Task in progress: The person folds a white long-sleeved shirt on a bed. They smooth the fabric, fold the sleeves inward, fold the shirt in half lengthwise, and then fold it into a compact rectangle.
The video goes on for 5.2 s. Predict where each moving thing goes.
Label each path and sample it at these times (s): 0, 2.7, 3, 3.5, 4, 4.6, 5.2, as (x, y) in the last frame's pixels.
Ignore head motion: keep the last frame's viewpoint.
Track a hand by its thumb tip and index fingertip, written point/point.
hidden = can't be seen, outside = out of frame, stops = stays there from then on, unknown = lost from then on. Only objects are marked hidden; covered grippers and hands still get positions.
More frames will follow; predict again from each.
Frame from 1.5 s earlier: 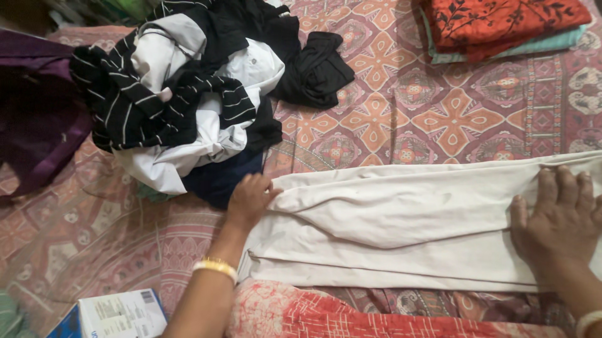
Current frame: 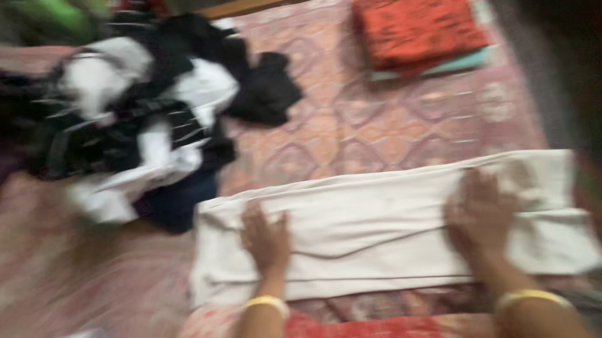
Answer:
white long-sleeved shirt: (390, 227) (444, 242) (382, 243) (351, 227) stops
left hand: (285, 214)/(254, 202) (369, 292)/(355, 254) (289, 249)/(308, 236) (306, 245)/(279, 223) (301, 250)/(282, 225) (345, 229)/(319, 197) (331, 219)/(305, 190)
right hand: (450, 199)/(470, 170) (533, 158)/(546, 140) (383, 171)/(393, 147) (402, 230)/(411, 207) (390, 230)/(401, 201) (374, 230)/(390, 191) (373, 201)/(388, 166)

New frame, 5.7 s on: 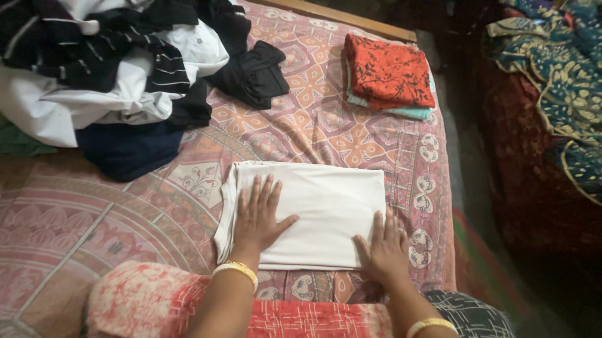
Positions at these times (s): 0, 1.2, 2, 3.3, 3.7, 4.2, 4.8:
left hand: (297, 217)/(277, 180) (309, 258)/(298, 213) (356, 244)/(347, 207) (315, 227)/(303, 194) (293, 219)/(274, 188) (295, 221)/(275, 189) (295, 224)/(274, 191)
right hand: (357, 236)/(382, 212) (309, 233)/(314, 205) (335, 234)/(347, 206) (333, 225)/(348, 199) (332, 221)/(347, 196) (352, 194)/(365, 170) (345, 221)/(360, 199)

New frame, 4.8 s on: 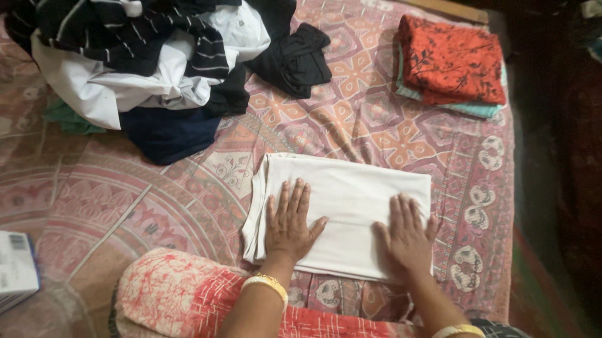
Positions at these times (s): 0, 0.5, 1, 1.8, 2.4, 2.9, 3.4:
white long-sleeved shirt: (342, 218) (342, 209) (303, 202) (310, 206) (371, 175) (359, 223) (358, 233)
left hand: (326, 219)/(306, 184) (354, 239)/(349, 202) (315, 193)/(337, 194) (288, 198)/(261, 175) (270, 180)/(300, 189) (315, 231)/(301, 212) (341, 239)/(325, 203)
right hand: (379, 222)/(398, 198) (409, 227)/(422, 218) (333, 198)/(349, 179) (328, 210)/(337, 206) (356, 218)/(352, 195) (367, 268)/(363, 241) (357, 249)/(375, 224)

